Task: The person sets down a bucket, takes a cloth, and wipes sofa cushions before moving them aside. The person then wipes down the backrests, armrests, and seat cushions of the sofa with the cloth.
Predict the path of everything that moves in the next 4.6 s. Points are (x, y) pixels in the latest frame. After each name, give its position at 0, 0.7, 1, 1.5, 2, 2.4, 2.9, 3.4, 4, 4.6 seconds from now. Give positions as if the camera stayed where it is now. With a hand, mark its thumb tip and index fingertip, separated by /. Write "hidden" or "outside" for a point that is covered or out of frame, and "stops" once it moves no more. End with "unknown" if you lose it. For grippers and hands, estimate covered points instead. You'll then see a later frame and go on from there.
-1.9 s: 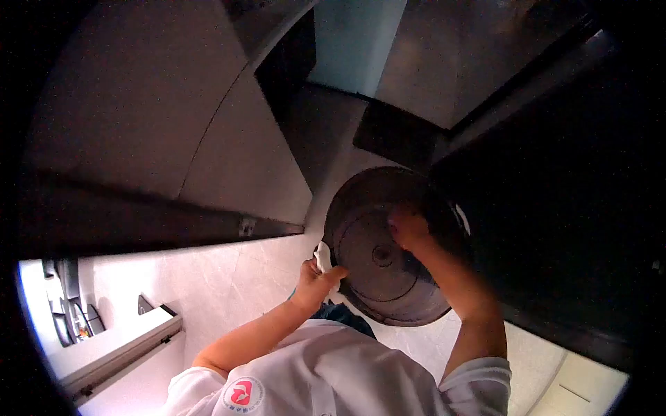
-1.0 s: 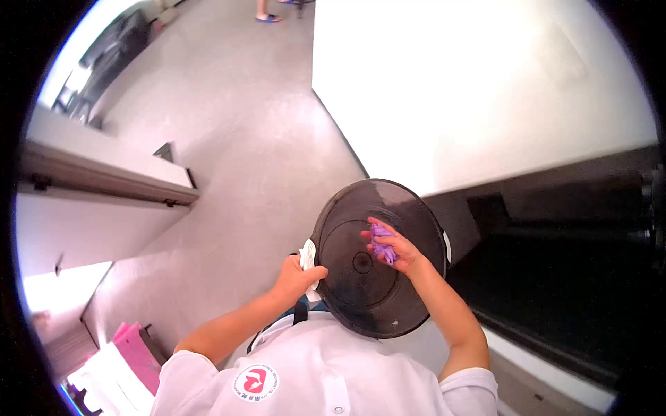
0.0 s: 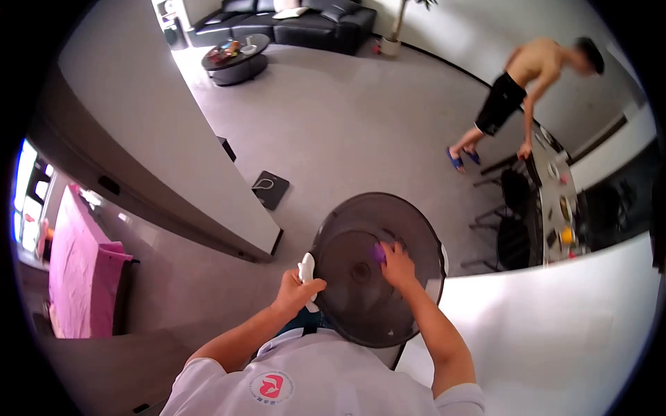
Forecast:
dark translucent plastic bucket: (375, 269) (344, 212) (351, 139) (305, 108) (278, 102) (277, 99) (263, 142) (265, 166) (258, 171) (258, 171)
purple cloth: (380, 254) (313, 174) (348, 76) (284, 40) (258, 46) (270, 50) (258, 96) (253, 104) (236, 79) hidden
white tissue: (307, 271) (210, 155) (268, 63) (229, 59) (216, 59) (238, 64) (236, 119) (235, 148) (235, 127) hidden
left hand: (322, 281)/(319, 283) (223, 161)/(221, 170) (290, 61)/(288, 63) (240, 55)/(241, 58) (225, 55)/(225, 57) (246, 61)/(246, 61) (242, 116)/(241, 118) (239, 143)/(238, 150) (233, 127)/(233, 128) (222, 98)/(226, 98)
right hand: (381, 264)/(386, 243) (307, 151)/(305, 164) (340, 70)/(336, 73) (275, 39)/(281, 45) (255, 44)/(258, 45) (264, 52)/(267, 53) (255, 95)/(257, 97) (252, 101)/(252, 105) (232, 79)/(231, 84) (216, 64)/(222, 63)

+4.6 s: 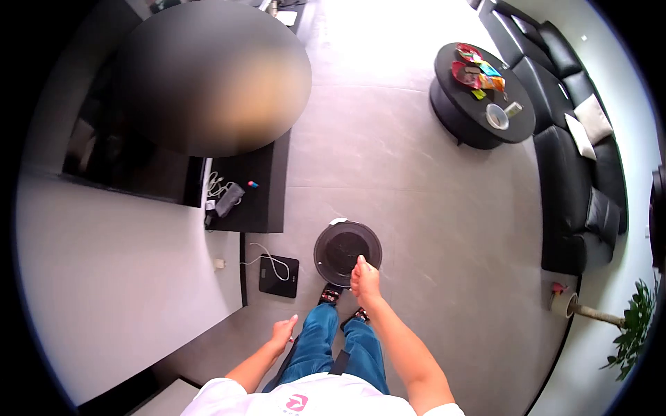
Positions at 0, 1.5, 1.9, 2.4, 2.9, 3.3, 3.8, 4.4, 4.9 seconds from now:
purple cloth: hidden (604, 286) (623, 262) (636, 267) (626, 265) (624, 246) (608, 246) (615, 243) (616, 235)
black leather throw cushion: (601, 215) (601, 215) (601, 215) (601, 215) (601, 215) (601, 215) (601, 215) (605, 212) (610, 201)
left hand: (297, 315)/(291, 330) (608, 281)/(605, 276) (626, 249)/(623, 251) (634, 254)/(630, 256) (631, 234)/(629, 236) (624, 221)/(622, 223) (619, 220)/(619, 218) (621, 228)/(621, 226) (622, 208)/(621, 209)
right hand: (361, 254)/(362, 273) (605, 295)/(601, 285) (625, 269)/(624, 268) (638, 271)/(637, 270) (629, 269)/(627, 269) (624, 248)/(623, 249) (607, 241)/(608, 245) (613, 241)/(615, 240) (613, 233)/(615, 232)

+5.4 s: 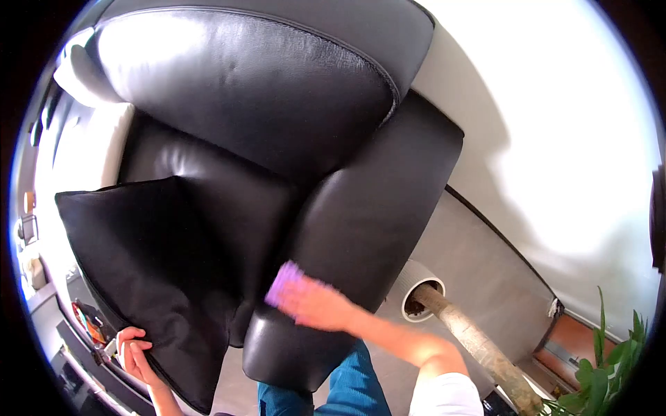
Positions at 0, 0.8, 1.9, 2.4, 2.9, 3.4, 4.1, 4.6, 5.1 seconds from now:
purple cloth: (288, 288) (358, 160) (277, 284) (311, 365) (303, 381) (399, 340) (386, 334) (486, 209) (365, 362)
black leather throw cushion: (151, 276) (150, 270) (191, 287) (180, 269) (187, 259) (189, 260) (169, 288) (158, 310) (183, 278)
left hand: (135, 342)/(145, 349) (120, 326)/(134, 328) (137, 374)/(149, 368) (168, 388)/(177, 376) (204, 397)/(212, 383) (224, 406)/(230, 384) outside/(206, 410) outside outside/(243, 397)
right hand: (298, 317)/(276, 295) (340, 182)/(343, 157) (261, 293)/(268, 277) (306, 376)/(301, 367) (294, 394)/(294, 384) (387, 342)/(406, 335) (394, 318)/(378, 312) (491, 209)/(495, 196) (349, 373)/(355, 362)

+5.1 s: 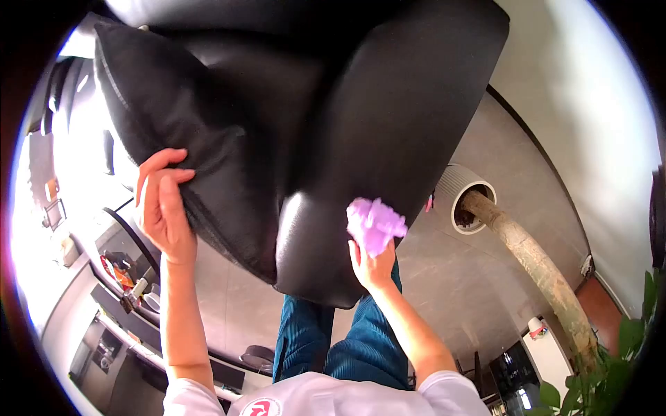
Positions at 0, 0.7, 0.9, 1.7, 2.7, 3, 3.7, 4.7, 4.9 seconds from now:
purple cloth: (375, 225) (282, 241) (270, 309) (364, 317) (299, 264) (254, 345) (225, 333) (216, 303) (219, 352)
white tissue: hidden (107, 287) (109, 289) (251, 357) hidden hidden hidden hidden hidden
black leather throw cushion: (193, 151) (103, 263) (108, 269) (257, 327) (265, 322) (258, 318) (252, 319) (254, 326) (255, 327)
left hand: (164, 181)/(186, 178) (99, 271)/(111, 267) (103, 275)/(113, 270) (258, 348)/(231, 347) (287, 356)/(284, 349) (281, 354)/(279, 347) (275, 352)/(274, 345) (277, 356)/(277, 349) (278, 358)/(277, 350)
right hand: (356, 241)/(361, 221) (275, 249)/(277, 224) (275, 322)/(260, 307) (366, 323)/(358, 313) (304, 269)/(300, 260) (264, 347)/(257, 344) (235, 336)/(228, 331) (219, 306)/(219, 300) (227, 353)/(220, 350)

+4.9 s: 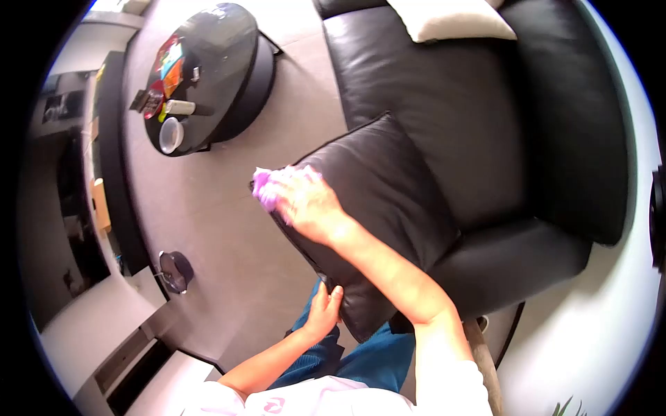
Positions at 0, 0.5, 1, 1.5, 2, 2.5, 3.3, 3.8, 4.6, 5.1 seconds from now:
purple cloth: (274, 187) (447, 261) (467, 250) (515, 343) (508, 294) (540, 275) (521, 204) (462, 282) (539, 324) (524, 318)
black leather throw cushion: (359, 220) (402, 230) (445, 249) (561, 300) (474, 257) (470, 271) (456, 275) (488, 271) (495, 287) (497, 289)
left hand: (339, 287)/(336, 275) (384, 299)/(378, 284) (423, 302)/(416, 286) (515, 386)/(525, 373) (442, 354)/(454, 345) (424, 292)/(402, 277) (412, 318)/(400, 297) (435, 316)/(423, 303) (451, 329)/(437, 313) (448, 325)/(437, 321)
right hand: (284, 203)/(277, 188) (448, 275)/(454, 256) (467, 255)/(460, 251) (526, 345)/(524, 332) (502, 313)/(513, 294) (536, 281)/(544, 269) (518, 210)/(521, 203) (464, 299)/(463, 281) (528, 334)/(538, 325) (518, 328)/(527, 319)

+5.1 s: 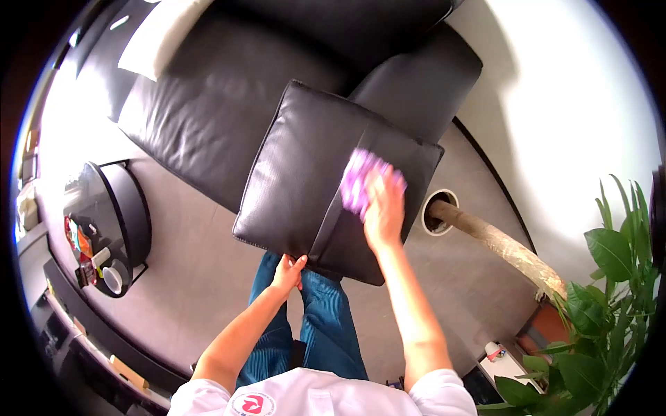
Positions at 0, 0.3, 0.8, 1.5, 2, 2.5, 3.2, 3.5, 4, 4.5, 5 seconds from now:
purple cloth: (366, 181) (421, 176) (394, 249) (302, 268) (226, 249) (277, 275) (87, 82) (99, 117) (156, 148) (207, 208) (181, 142)
black leather throw cushion: (333, 182) (344, 188) (356, 195) (290, 150) (287, 140) (290, 139) (133, 9) hidden (80, 47) (116, 30) (116, 30)
white throw cushion: (162, 36) (162, 36) (162, 36) (162, 36) (162, 36) (162, 36) (162, 36) (162, 36) (162, 36) (162, 36) (177, 30)
left hand: (307, 255)/(300, 258) (315, 255)/(309, 260) (325, 262)/(318, 266) (197, 192)/(197, 191) (206, 188)/(199, 192) (196, 200)/(196, 209) (66, 118)/(65, 122) unknown
right hand: (373, 196)/(371, 178) (416, 194)/(427, 179) (382, 263)/(396, 250) (310, 262)/(313, 259) (239, 239)/(238, 229) (295, 266)/(295, 255) (103, 57)/(107, 51) (105, 104)/(115, 97) (169, 134)/(167, 137) (210, 204)/(216, 201) (175, 146)/(182, 150)

